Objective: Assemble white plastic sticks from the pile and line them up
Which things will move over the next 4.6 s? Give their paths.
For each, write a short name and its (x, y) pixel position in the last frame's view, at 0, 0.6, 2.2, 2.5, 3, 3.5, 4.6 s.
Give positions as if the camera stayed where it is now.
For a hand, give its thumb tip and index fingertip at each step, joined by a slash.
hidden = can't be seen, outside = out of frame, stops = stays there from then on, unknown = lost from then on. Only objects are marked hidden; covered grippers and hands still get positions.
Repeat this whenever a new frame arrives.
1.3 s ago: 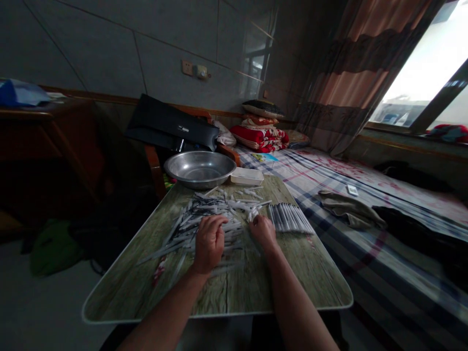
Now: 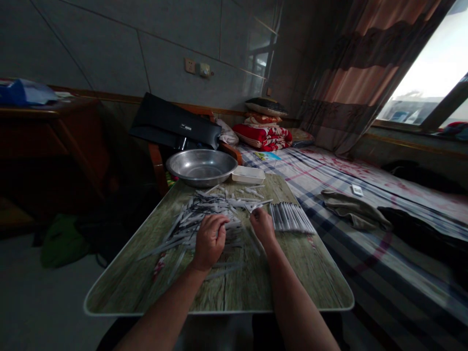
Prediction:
white plastic pen barrel: hidden hidden (204, 217) (206, 217) (208, 213) (213, 217) (227, 224)
thin dark pen refill: hidden (255, 222) (228, 241) (242, 229) (234, 227) (230, 228) hidden
left hand: (223, 226)/(230, 223) (223, 225)/(229, 221) (191, 211)/(200, 211) (211, 213)/(205, 211) (211, 211)/(208, 211) (215, 212)/(213, 213) (224, 219)/(222, 217)
right hand: (253, 216)/(251, 216) (255, 233)/(257, 233) (228, 249)/(221, 265) (242, 224)/(240, 232) (236, 229)/(237, 230) (235, 232)/(236, 231) (240, 221)/(237, 220)

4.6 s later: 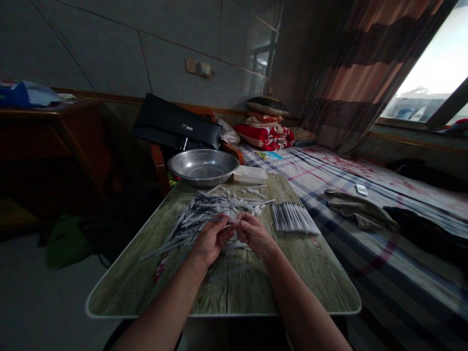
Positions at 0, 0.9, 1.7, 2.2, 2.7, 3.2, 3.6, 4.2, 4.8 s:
left hand: (227, 220)/(224, 218) (214, 213)/(218, 214) (214, 215)/(218, 215) (222, 216)/(223, 215) (225, 217)/(224, 215) (225, 217)/(225, 216) (229, 220)/(229, 218) stops
right hand: (242, 222)/(240, 221) (247, 221)/(243, 212) (247, 222)/(243, 219) (244, 215)/(240, 215) (241, 216)/(240, 217) (240, 218)/(242, 219) (244, 213)/(245, 229) stops

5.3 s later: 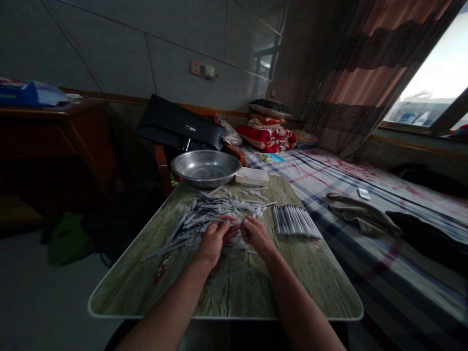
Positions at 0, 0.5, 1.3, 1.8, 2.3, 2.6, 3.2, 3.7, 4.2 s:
white plastic pen barrel: (233, 226) (221, 220) (230, 220) (234, 221) (233, 224) (238, 227) (248, 227) stops
left hand: (232, 221)/(231, 220) (218, 215)/(220, 217) (231, 222)/(235, 226) (234, 224)/(237, 228) (238, 227)/(239, 222) (241, 232)/(243, 224) (244, 235)/(247, 236) (246, 234)/(250, 239) (246, 234)/(251, 236)
right hand: (243, 220)/(245, 229) (264, 212)/(260, 214) (254, 225)/(253, 223) (258, 226)/(254, 219) (254, 220)/(252, 219) (258, 215)/(258, 215) (256, 213)/(252, 219) (257, 213)/(238, 227) (255, 215)/(240, 225)

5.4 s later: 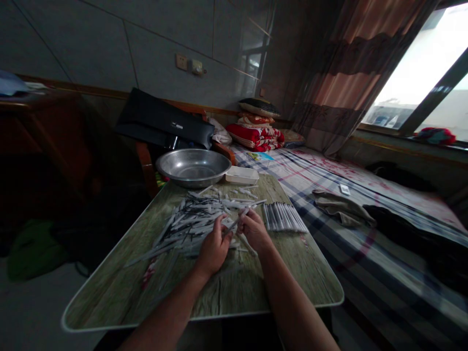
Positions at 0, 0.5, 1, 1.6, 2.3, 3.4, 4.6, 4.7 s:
white plastic pen barrel: (235, 223) (276, 215) (264, 214) stops
left hand: (229, 232)/(227, 216) (227, 231)/(220, 211) (227, 231)/(222, 212) (227, 232)/(225, 216) (226, 232)/(225, 216) (224, 229)/(223, 216) (209, 216)/(214, 222) (210, 217)/(215, 222)
right hand: (242, 215)/(243, 214) (282, 212)/(281, 211) (277, 221)/(277, 220) (277, 230)/(275, 221) (265, 230)/(260, 229) (245, 212)/(244, 213) (241, 204)/(246, 199) (241, 205)/(248, 201)

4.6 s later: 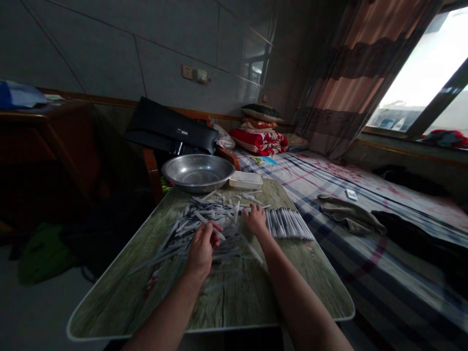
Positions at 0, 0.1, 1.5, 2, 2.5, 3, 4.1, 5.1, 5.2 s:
white plastic pen barrel: (210, 225) (210, 226) (222, 233) (226, 232) (228, 233) (229, 233) (222, 238) (226, 236) (226, 236)
small white pen tip: hidden hidden hidden hidden hidden hidden (246, 222) (236, 222) (234, 222)
left hand: (213, 223)/(217, 229) (214, 223)/(218, 229) (225, 229)/(224, 222) (231, 235)/(230, 225) (234, 237)/(235, 229) (235, 238)/(236, 230) (229, 234)/(226, 216) (230, 233)/(233, 230) (231, 234)/(233, 232)
right hand: (245, 210)/(250, 205) (245, 210)/(251, 207) (240, 212)/(240, 213) (256, 215)/(254, 208) (258, 205)/(256, 208) (257, 206)/(253, 210) (247, 222)/(242, 220) (238, 222)/(240, 219) (237, 224)/(238, 220)

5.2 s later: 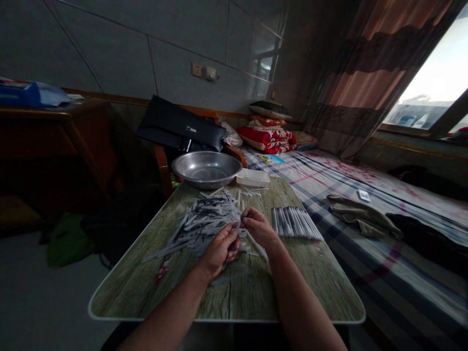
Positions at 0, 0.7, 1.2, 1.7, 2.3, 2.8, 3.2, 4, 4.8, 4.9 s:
white plastic pen barrel: (234, 232) (235, 232) (236, 236) (236, 234) (236, 234) (237, 234) (236, 235) (227, 248) (223, 229) (225, 225)
left hand: (239, 230)/(240, 228) (241, 232)/(245, 233) (243, 235)/(246, 237) (242, 234)/(244, 237) (243, 234)/(244, 237) (243, 234)/(244, 238) (242, 235)/(244, 237) (233, 224)/(235, 228) (223, 222)/(222, 220) (223, 221)/(222, 219)
right hand: (245, 220)/(246, 217) (245, 225)/(243, 223) (242, 224)/(245, 232) (244, 224)/(242, 226) (241, 224)/(242, 228) (242, 223)/(244, 228) (241, 223)/(244, 228) (266, 217)/(260, 211) (254, 218)/(254, 218) (254, 213)/(254, 215)

